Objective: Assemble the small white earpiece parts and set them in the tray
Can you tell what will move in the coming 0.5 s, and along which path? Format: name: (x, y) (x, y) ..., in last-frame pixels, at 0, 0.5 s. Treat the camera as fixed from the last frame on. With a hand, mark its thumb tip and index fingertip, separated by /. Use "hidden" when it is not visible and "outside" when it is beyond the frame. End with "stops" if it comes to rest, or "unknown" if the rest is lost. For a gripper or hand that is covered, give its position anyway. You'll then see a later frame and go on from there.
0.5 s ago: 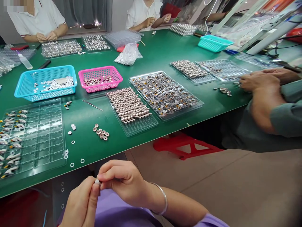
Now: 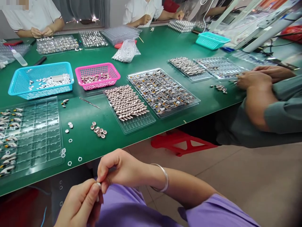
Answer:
small white earpiece: (99, 185) (95, 168)
left hand: (99, 186)/(99, 208) (95, 167)/(99, 179)
right hand: (97, 193)/(104, 186) (96, 172)/(96, 165)

